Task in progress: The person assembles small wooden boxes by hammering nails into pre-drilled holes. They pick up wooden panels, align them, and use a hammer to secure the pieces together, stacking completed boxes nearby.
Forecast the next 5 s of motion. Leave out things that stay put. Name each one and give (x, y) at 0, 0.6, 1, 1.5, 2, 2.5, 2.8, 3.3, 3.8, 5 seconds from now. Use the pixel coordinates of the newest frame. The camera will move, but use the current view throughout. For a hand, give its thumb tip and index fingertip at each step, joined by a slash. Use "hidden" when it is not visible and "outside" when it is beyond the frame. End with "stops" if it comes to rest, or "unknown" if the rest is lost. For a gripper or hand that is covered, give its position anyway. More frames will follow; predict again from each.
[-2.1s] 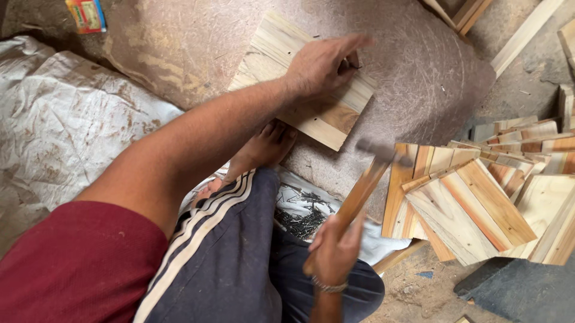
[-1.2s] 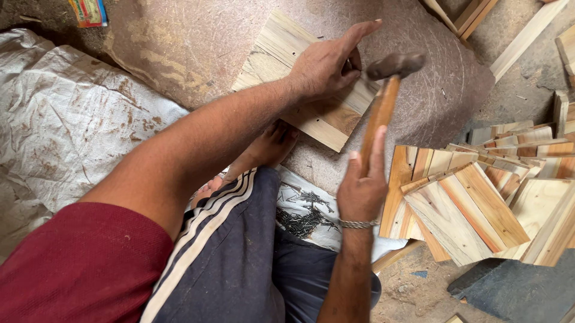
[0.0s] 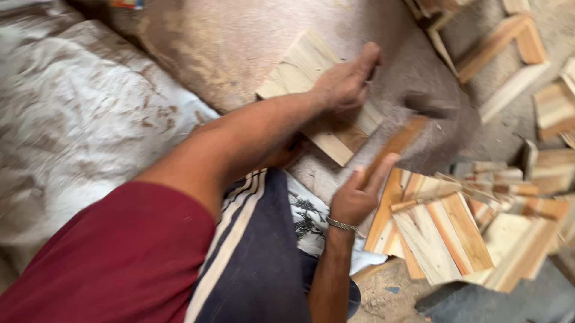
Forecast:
ball-peen hammer with wooden handle: (401, 142) (345, 210) (343, 207) (342, 207) (316, 223) stops
left hand: (367, 76)/(379, 53) (322, 31)/(316, 23) (310, 33)/(317, 30) (312, 35)/(315, 30) (314, 33)/(316, 30) (314, 36)/(315, 30) (325, 46)/(321, 30) (278, 140)/(278, 122) (287, 154)/(290, 122) (280, 146)/(288, 124)
right hand: (368, 164)/(408, 153) (326, 222)/(353, 216) (321, 218)/(347, 215) (322, 216)/(354, 216) (335, 159)/(346, 144) (338, 159)/(346, 143) (342, 154)/(356, 143) (336, 67)/(341, 60) (334, 64)/(342, 46) (279, 109)/(290, 32)

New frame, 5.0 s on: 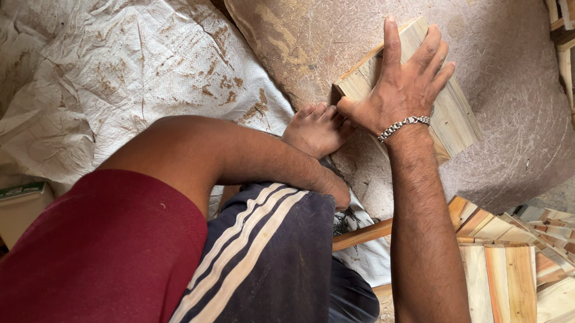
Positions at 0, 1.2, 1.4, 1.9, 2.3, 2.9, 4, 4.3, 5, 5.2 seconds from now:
ball-peen hammer with wooden handle: (374, 231) (374, 231) (374, 231) (374, 231) (374, 231) (391, 239) (462, 135) outside outside (474, 138)
pale wooden box with slatted panel: (409, 94) (435, 122) (425, 132) (399, 118) (408, 123) stops
left hand: (336, 143)/(350, 121) (444, 18)/(454, 8) (428, 39)/(440, 28) (421, 46)/(432, 41) (418, 55)/(429, 55) (419, 57)/(431, 55) (414, 59)/outside (409, 50)/outside (421, 40)/(448, 3) (429, 33)/(443, 8)
right hand: (349, 104)/(393, 20) (344, 91)/(400, 38) (344, 104)/(374, 90) (412, 84)/(438, 58) (417, 144)/(456, 137) (354, 237)/(363, 224) (396, 167)/(433, 146) (527, 239)/outside outside (410, 155)/(452, 149)

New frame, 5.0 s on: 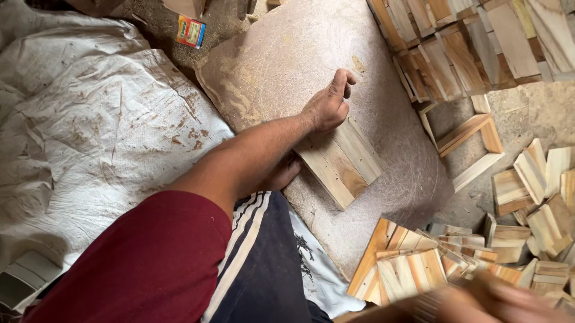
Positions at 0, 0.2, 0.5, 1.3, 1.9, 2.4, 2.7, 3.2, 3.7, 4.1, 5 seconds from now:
ball-peen hammer with wooden handle: (490, 292) (371, 156) (440, 250) (320, 231) (316, 225) (317, 228) (318, 230) (338, 241) (375, 219) outside (413, 270)
left hand: (339, 103)/(351, 81) (343, 99)/(349, 84) (339, 101)/(346, 85) (240, 231)/(243, 232) (282, 223)/(290, 223) (357, 166)/(354, 167) (356, 164)/(357, 165) (357, 174)/(366, 171) (356, 174)/(385, 147) (361, 164)/(385, 145) (361, 153)/(374, 138)
right hand: (489, 268)/(552, 300) (342, 182)/(369, 174) (367, 244)/(408, 260) (293, 243)/(312, 237) (290, 240)/(308, 234) (292, 241)/(309, 235) (294, 244)/(310, 236) (305, 256)/(331, 247) (336, 241)/(362, 230) (441, 309)/outside (372, 279)/(406, 283)

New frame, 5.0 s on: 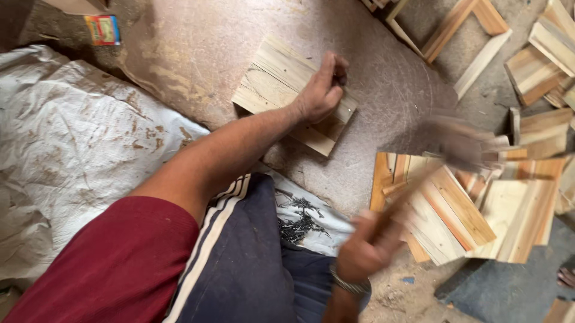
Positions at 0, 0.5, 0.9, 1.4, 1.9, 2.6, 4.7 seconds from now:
ball-peen hammer with wooden handle: (409, 193) (323, 171) (333, 140) (328, 141) (325, 138) (327, 138) hidden
left hand: (335, 89)/(343, 67) (311, 76)/(311, 59) (309, 74)/(301, 61) (310, 75)/(300, 63) (309, 70)/(302, 62) stops
right hand: (377, 215)/(413, 209) (308, 207)/(328, 188) (312, 179)/(332, 159) (307, 181)/(326, 159) (308, 180)/(328, 158) (310, 177)/(330, 156) unknown

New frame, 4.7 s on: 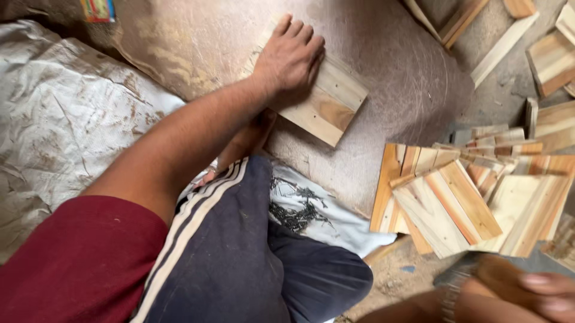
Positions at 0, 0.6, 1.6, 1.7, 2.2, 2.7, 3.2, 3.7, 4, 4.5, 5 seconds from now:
ball-peen hammer with wooden handle: hidden (390, 193) (330, 173) (331, 172) (332, 172) (342, 176) stops
left hand: (321, 54)/(313, 45) (314, 56)/(307, 47) (250, 197)/(259, 196) (252, 197)/(265, 197) (255, 194)/(265, 197) (247, 75)/(236, 60) (281, 162)/(285, 147) (261, 202)/(267, 201) (257, 199)/(265, 199) (247, 196)/(250, 194) (250, 194)/(259, 190)

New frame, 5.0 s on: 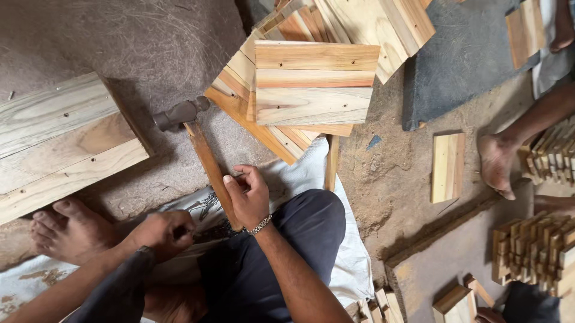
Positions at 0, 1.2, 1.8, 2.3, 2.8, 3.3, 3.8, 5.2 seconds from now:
ball-peen hammer with wooden handle: (205, 157) (205, 155) (191, 158) (188, 163) (195, 173) (167, 145) (165, 147) (199, 125)
left hand: (188, 239)/(193, 226) (125, 119)/(129, 117) (125, 116)/(128, 114) (129, 114)/(130, 111) (137, 113)/(139, 108) (151, 112)/(111, 70) (152, 112)/(100, 65) (136, 98)/(103, 67)
right hand: (227, 179)/(234, 170) (213, 187)/(213, 158) (201, 193)/(212, 157) (199, 196)/(208, 161) (206, 203)/(213, 169) (205, 190)/(208, 149) (206, 185)/(206, 150) (223, 175)/(229, 146)

